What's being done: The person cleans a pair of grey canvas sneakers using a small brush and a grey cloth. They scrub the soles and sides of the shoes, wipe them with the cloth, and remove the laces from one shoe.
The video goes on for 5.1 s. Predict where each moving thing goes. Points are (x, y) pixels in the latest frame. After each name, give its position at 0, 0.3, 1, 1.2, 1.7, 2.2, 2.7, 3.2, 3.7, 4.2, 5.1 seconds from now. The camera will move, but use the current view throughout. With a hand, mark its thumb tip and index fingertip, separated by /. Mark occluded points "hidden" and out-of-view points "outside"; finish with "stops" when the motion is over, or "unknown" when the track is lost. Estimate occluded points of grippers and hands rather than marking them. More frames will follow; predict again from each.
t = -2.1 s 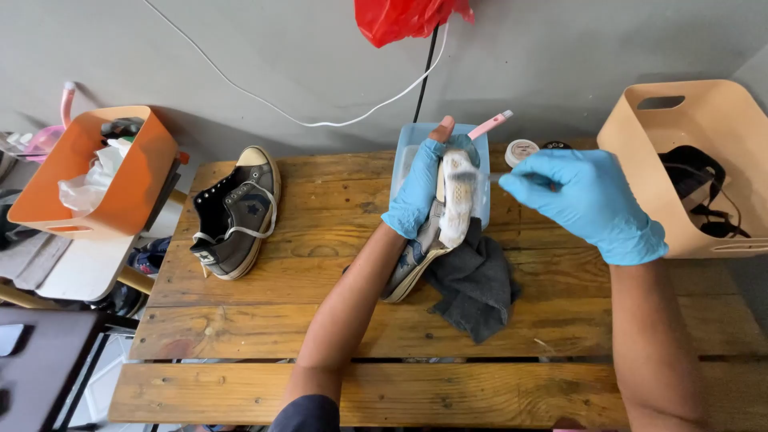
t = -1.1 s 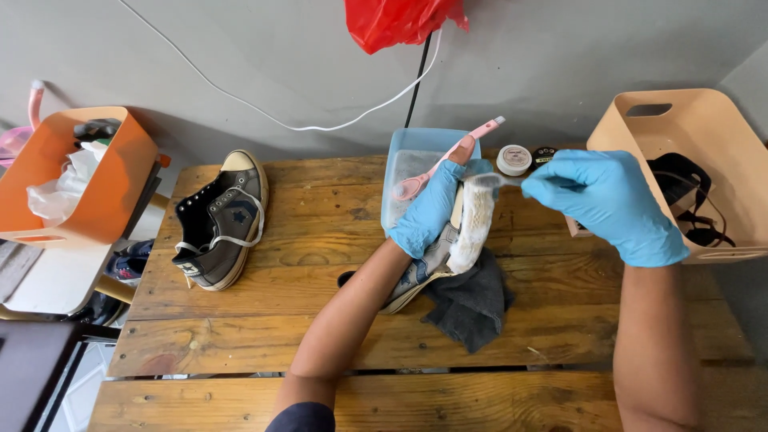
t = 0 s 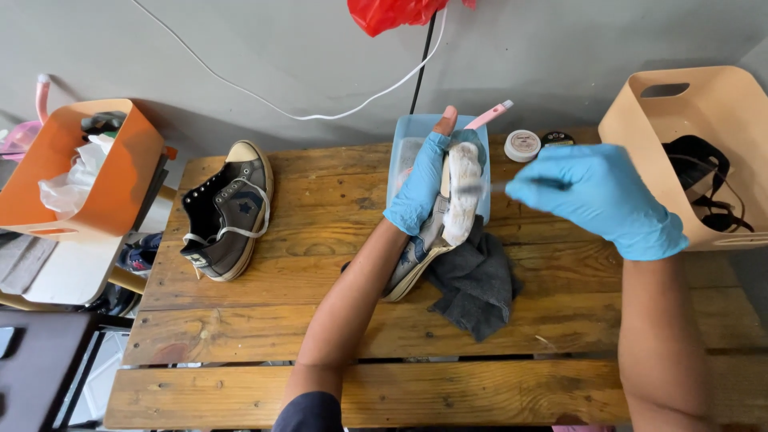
grey canvas sneaker without laces: (433, 233) (434, 236) (425, 225) (424, 224) (422, 227) (423, 226) (435, 237) (432, 231) (427, 234) (445, 247) (430, 247)
small clear toothbrush: (504, 187) (502, 185) (493, 175) (484, 210) (484, 191) (479, 216) (500, 205) (490, 203) (498, 177) (515, 188) (554, 151)
left hand: (453, 107)/(454, 159) (451, 113)/(456, 160) (434, 101)/(437, 151) (433, 100)/(437, 152) (429, 101)/(432, 152) (435, 99)/(440, 155) (470, 117)/(495, 95) (452, 108)/(461, 155) (441, 108)/(439, 160) (475, 126)/(498, 101) (452, 221)/(496, 183)
right hand: (513, 188)/(516, 188) (509, 185)/(519, 177) (508, 180)/(512, 164) (499, 208)/(497, 205) (495, 185)/(504, 186) (489, 214)/(490, 208) (512, 205)/(517, 202) (504, 197)/(513, 196) (512, 174)/(518, 167) (528, 188)/(527, 199) (580, 145)/(562, 159)

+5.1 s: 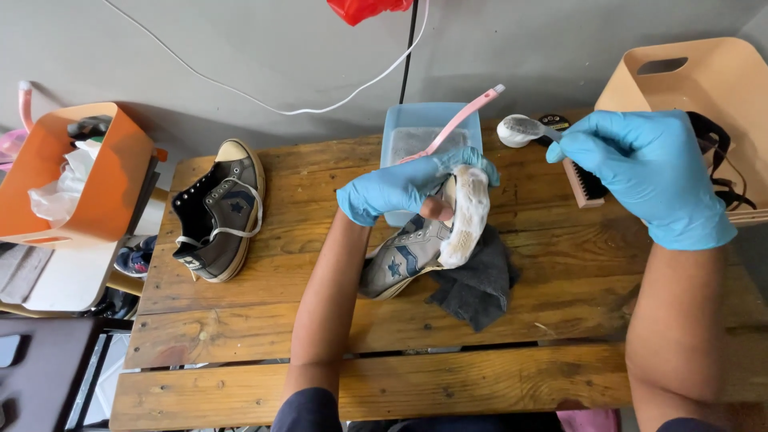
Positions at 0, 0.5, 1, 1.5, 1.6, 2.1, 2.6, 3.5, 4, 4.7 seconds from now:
grey canvas sneaker without laces: (424, 244) (420, 240) (438, 238) (435, 228) (436, 226) (431, 213) stops
small clear toothbrush: (546, 140) (544, 133) (502, 161) (498, 155) (495, 155) (493, 174) (488, 175) (479, 186) (495, 144) (487, 162)
left hand: (444, 216)/(489, 175) (470, 204)/(467, 156) (469, 180)/(482, 142) (456, 135)/(492, 134) (444, 89)/(504, 127) (411, 73)/(482, 140) (400, 84)/(481, 134) (411, 79)/(477, 133) (418, 82)/(487, 121) (445, 68)/(494, 93)
right hand: (573, 132)/(555, 148) (569, 151)/(566, 145) (526, 186)/(530, 196) (512, 169)/(524, 191) (511, 172)/(517, 186) (515, 184)/(516, 190) (511, 179)/(521, 191) (492, 186)/(493, 189) (516, 153)/(510, 156) (504, 169)/(505, 177)

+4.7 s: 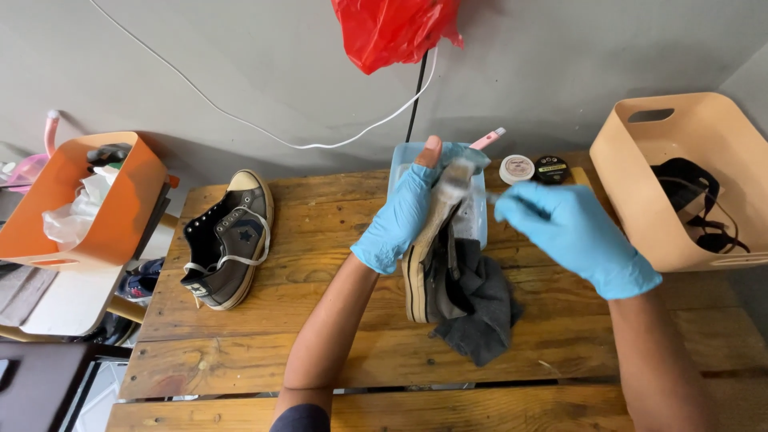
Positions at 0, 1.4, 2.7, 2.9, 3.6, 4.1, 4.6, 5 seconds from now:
grey canvas sneaker without laces: (434, 246) (431, 245) (435, 252) (439, 252) (447, 261) (427, 265) (426, 273) (420, 270)
small clear toothbrush: (488, 198) (480, 220) (496, 182) (508, 173) (514, 189) (475, 200) (483, 210) (498, 211)
left hand: (450, 115)/(495, 137) (427, 124)/(461, 176) (439, 132)/(462, 186) (439, 140)/(493, 136) (446, 172)/(468, 208) (459, 229)/(453, 158) (447, 253)/(457, 191) (447, 235)/(453, 176)
right hand: (505, 205)/(505, 212) (501, 223)/(508, 240) (516, 173)/(508, 177) (535, 175)/(529, 189) (536, 199)/(525, 201) (485, 197)/(488, 201) (497, 213)/(510, 229) (522, 206)/(531, 226)

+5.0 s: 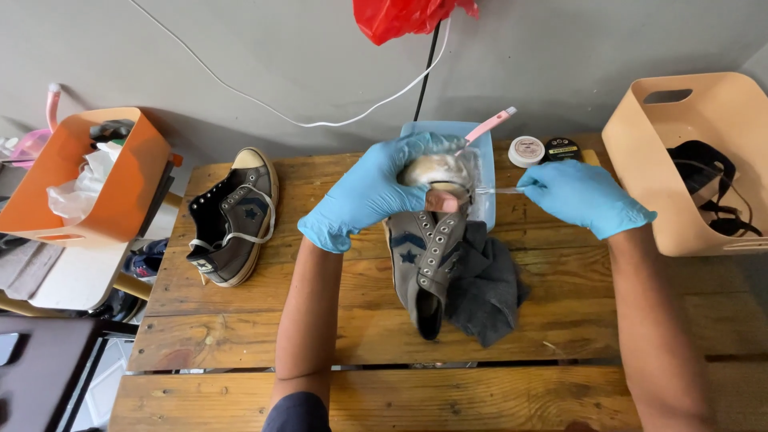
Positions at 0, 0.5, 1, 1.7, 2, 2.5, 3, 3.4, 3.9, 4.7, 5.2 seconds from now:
grey canvas sneaker without laces: (428, 244) (428, 234) (448, 249) (451, 243) (450, 245) (441, 246) (424, 241) (422, 237) (436, 231) (447, 251) (458, 246)
small clear toothbrush: (506, 190) (539, 150) (535, 191) (530, 209) (530, 190) (518, 210) (494, 234) (490, 226) (505, 232) (524, 230) (525, 239)
left hand: (457, 208)/(465, 148) (427, 101)/(463, 164) (467, 116)/(508, 106) (478, 109)/(512, 105) (458, 110)/(508, 104) (437, 110)/(479, 169) (436, 108)/(448, 157) (415, 102)/(440, 156) (426, 108)/(460, 163) (466, 136)/(502, 106) (451, 136)/(487, 140)
right hand: (532, 185)/(541, 205) (571, 156)/(548, 147) (556, 194)/(550, 180) (551, 206)/(543, 199) (554, 186)/(549, 180) (538, 205)/(530, 199) (517, 236)/(503, 223) (514, 224)/(501, 210) (526, 226)/(518, 218) (545, 213)/(553, 218) (547, 227)/(548, 227)

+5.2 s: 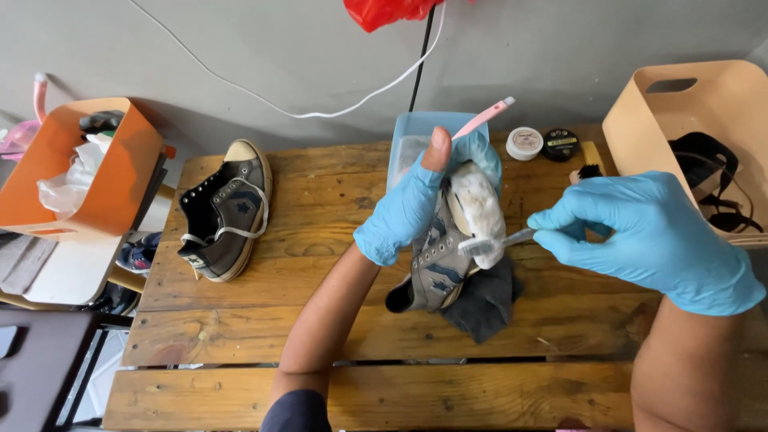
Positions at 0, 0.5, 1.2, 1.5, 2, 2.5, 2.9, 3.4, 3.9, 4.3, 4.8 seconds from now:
small clear toothbrush: (518, 238) (573, 193) (524, 193) (484, 194) (433, 197) (437, 209) (436, 201) (467, 193) (526, 174) (504, 211) (513, 217)
left hand: (442, 132)/(481, 134) (478, 230)/(499, 178) (448, 147)/(505, 101) (432, 112)/(505, 107) (417, 99)/(460, 161) (411, 96)/(437, 164) (412, 100)/(443, 167) (406, 97)/(483, 148) (417, 109)/(469, 124) (405, 125)/(450, 139) (475, 293)/(454, 175)
right hand: (541, 226)/(543, 226) (585, 196)/(580, 189) (555, 213)/(548, 201) (526, 212)/(521, 207) (500, 196)/(509, 203) (498, 208)/(505, 215) (505, 190)/(508, 193) (507, 182)/(522, 196) (524, 182)/(518, 183) (507, 207)/(508, 197) (473, 286)/(479, 261)

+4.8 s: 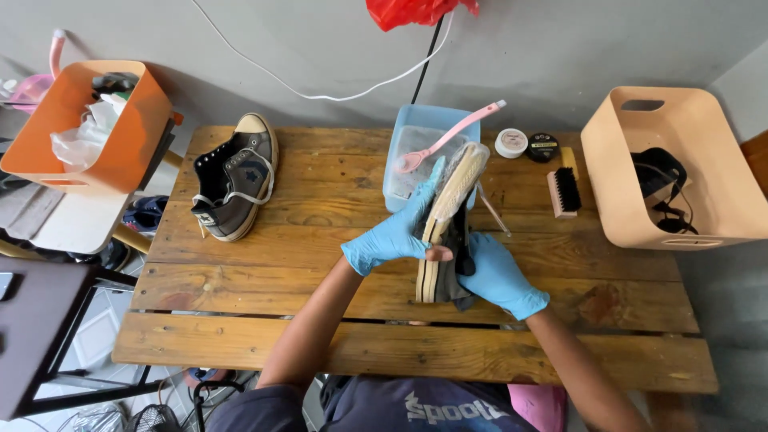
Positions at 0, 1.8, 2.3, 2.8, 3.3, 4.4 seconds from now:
grey canvas sneaker without laces: (446, 228) (466, 202) (458, 273) (431, 254) (462, 257) (442, 244)
dark grey cloth: (464, 270) (484, 264) (528, 212) (529, 221) (514, 268) (461, 239)
left hand: (455, 263)/(447, 165) (460, 217)/(438, 156) (481, 300)/(442, 227) (418, 259)/(426, 220) (449, 295)/(469, 211) (459, 156)/(444, 160)
right hand: (454, 264)/(461, 244) (549, 244)/(558, 242) (498, 137)/(516, 129) (543, 154)/(529, 168) (488, 251)/(511, 219) (469, 209)/(478, 202)

